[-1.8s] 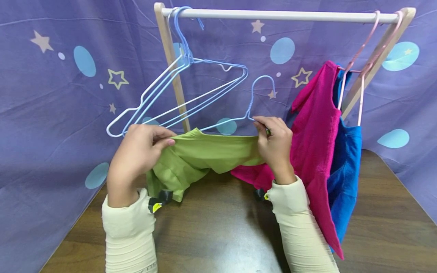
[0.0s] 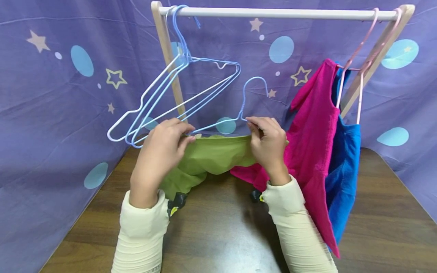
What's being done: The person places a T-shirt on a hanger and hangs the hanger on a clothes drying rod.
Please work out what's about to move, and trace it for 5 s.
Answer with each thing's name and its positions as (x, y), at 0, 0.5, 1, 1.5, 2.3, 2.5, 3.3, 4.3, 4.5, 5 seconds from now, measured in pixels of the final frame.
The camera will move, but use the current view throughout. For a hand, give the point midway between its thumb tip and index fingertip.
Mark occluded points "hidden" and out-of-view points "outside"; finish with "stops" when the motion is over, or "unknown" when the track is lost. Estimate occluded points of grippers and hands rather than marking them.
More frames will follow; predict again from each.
green T-shirt: (208, 156) (208, 156) (211, 157) (212, 159) (214, 159) (214, 161) (216, 166) (218, 158) (220, 156) (227, 149)
light blue wire hanger: (240, 119) (239, 120) (235, 122) (232, 124) (230, 123) (231, 123) (242, 128) (247, 107) (247, 99) (252, 82)
left hand: (189, 134) (188, 134) (196, 134) (199, 133) (199, 133) (199, 134) (205, 145) (190, 138) (183, 135) (179, 126)
right hand: (243, 120) (242, 120) (238, 122) (235, 121) (220, 128) (226, 124) (240, 126) (245, 103) (246, 95) (250, 76)

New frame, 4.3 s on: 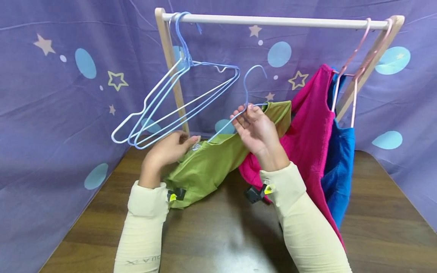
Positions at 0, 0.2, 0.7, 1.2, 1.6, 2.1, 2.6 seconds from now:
green T-shirt: (217, 159) (220, 157) (227, 150) (237, 140) (244, 140) (253, 140) (263, 141)
light blue wire hanger: (246, 109) (247, 102) (251, 85) (259, 72) (276, 68) (295, 68) (315, 68)
left hand: (190, 140) (183, 136) (179, 128) (185, 133) stops
right hand: (244, 106) (245, 99) (250, 80) (257, 66) (272, 62) (291, 61) (307, 57)

